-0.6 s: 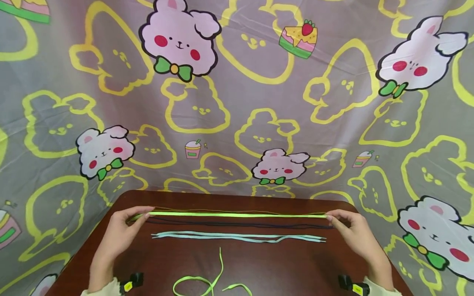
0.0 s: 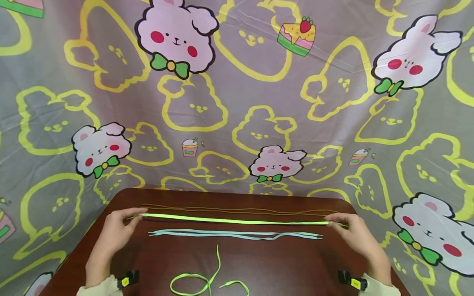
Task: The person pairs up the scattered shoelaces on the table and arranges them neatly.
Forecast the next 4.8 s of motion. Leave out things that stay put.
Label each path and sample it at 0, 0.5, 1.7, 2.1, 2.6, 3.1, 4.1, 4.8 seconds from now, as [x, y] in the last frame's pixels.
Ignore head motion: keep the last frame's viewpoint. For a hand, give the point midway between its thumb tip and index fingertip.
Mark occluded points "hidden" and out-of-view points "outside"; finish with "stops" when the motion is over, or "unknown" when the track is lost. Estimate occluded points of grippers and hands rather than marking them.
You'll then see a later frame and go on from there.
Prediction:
neon green shoelace: [233, 221] [231, 226] [227, 244] [227, 245] [226, 248] [226, 249] [233, 254] [233, 254]
left hand: [144, 214] [141, 222] [137, 236] [137, 240] [136, 243] [137, 245] [144, 232] [212, 244]
right hand: [327, 224] [328, 230] [323, 245] [324, 250] stops

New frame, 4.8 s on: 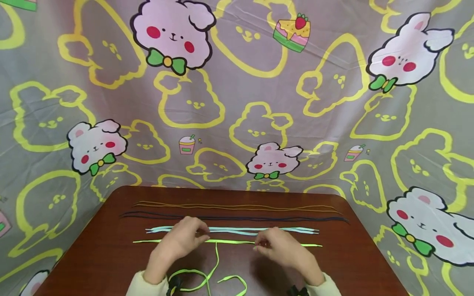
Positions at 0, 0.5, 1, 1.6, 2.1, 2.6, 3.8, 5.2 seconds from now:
neon green shoelace: [204, 275] [206, 280] [222, 282] [256, 265] [277, 251] [260, 224] [229, 220] [225, 248]
left hand: [210, 240] [233, 266] [245, 267] [238, 252] [208, 238] [171, 220] [133, 211] [129, 245]
right hand: [254, 252] [239, 288] [242, 273] [255, 242] [264, 235] [272, 228] [311, 228] [323, 250]

